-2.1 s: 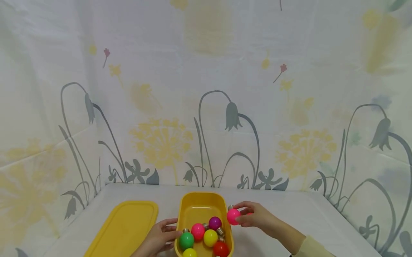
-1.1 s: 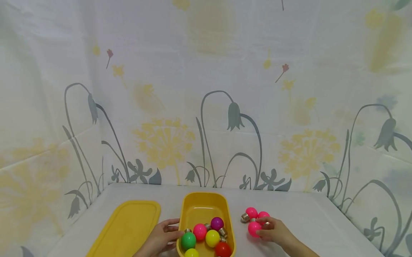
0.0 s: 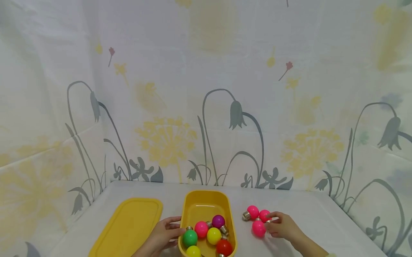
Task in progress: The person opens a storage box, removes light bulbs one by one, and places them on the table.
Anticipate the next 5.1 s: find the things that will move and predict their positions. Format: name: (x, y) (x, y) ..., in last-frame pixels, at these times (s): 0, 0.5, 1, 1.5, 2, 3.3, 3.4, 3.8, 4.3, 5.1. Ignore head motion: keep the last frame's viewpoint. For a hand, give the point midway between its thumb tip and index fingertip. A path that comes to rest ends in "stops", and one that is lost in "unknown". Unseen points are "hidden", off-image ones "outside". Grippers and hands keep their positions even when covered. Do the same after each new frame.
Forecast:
pink light bulb: (259, 228) (249, 223) stops
purple light bulb: (219, 223) (219, 223) (219, 223) (219, 223) (219, 223) (193, 214) (192, 214) (192, 214) (192, 209) (209, 209)
right hand: (266, 220) (257, 205) (242, 196) (227, 191) (217, 190) (199, 205) (197, 207) (194, 210) (194, 205) (211, 204)

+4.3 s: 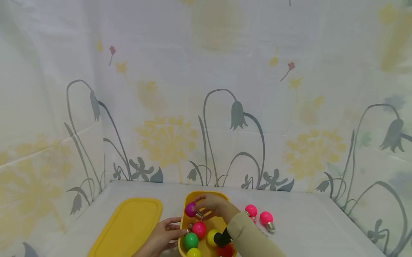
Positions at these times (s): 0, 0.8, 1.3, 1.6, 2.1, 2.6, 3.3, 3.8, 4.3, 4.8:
purple light bulb: (192, 211) (209, 210) (228, 214) (239, 218) (256, 226) (262, 229) (263, 231) (263, 232) (262, 238) (262, 238)
right hand: (194, 206) (211, 205) (230, 208) (240, 212) (256, 221) (263, 227) (265, 228) (268, 219) (264, 211) (253, 205)

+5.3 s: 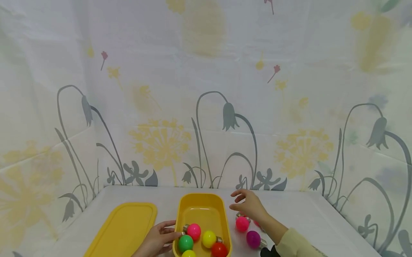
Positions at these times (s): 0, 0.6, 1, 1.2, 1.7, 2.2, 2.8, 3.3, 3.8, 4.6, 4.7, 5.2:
pink light bulb: (193, 231) (193, 231) (193, 231) (193, 231) (193, 231) (193, 231) (191, 226) (192, 222) (202, 224) (219, 231) (221, 232) (229, 236)
right hand: (231, 201) (211, 196) (204, 195) (199, 196) (191, 217) (193, 228) (192, 222) (194, 217) (204, 220) (220, 227) (222, 228) (231, 232)

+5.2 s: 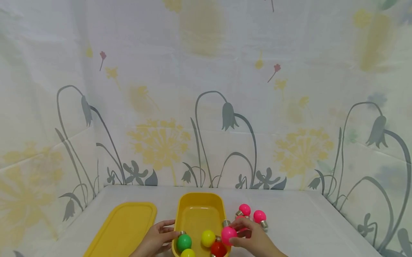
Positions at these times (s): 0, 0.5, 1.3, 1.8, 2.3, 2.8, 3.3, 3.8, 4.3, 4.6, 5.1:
pink light bulb: (229, 235) (242, 238) (263, 236) (272, 232) (275, 228) (273, 232) stops
right hand: (230, 231) (243, 234) (264, 231) (273, 227) (277, 225) (275, 228) (275, 227) (279, 220) (276, 213) (270, 208) (257, 203)

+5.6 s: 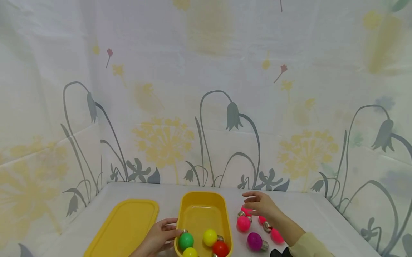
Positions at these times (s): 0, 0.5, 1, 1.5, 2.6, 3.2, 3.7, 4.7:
green light bulb: (186, 241) (186, 241) (186, 241) (186, 241) (187, 238) (193, 231) (209, 225) (246, 229)
right hand: (244, 200) (225, 194) (205, 194) (190, 208) (188, 234) (195, 228) (211, 221) (246, 226)

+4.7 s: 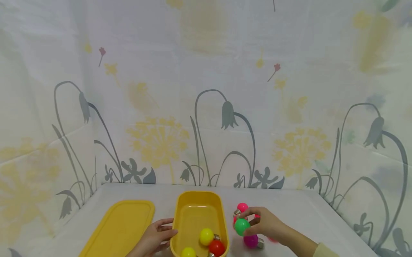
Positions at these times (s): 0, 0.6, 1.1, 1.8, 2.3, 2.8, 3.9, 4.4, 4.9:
green light bulb: (242, 227) (260, 236) (267, 241) stops
right hand: (242, 225) (261, 232) (266, 238) (269, 241) (273, 236) (274, 231) (259, 218) (249, 213) (237, 211)

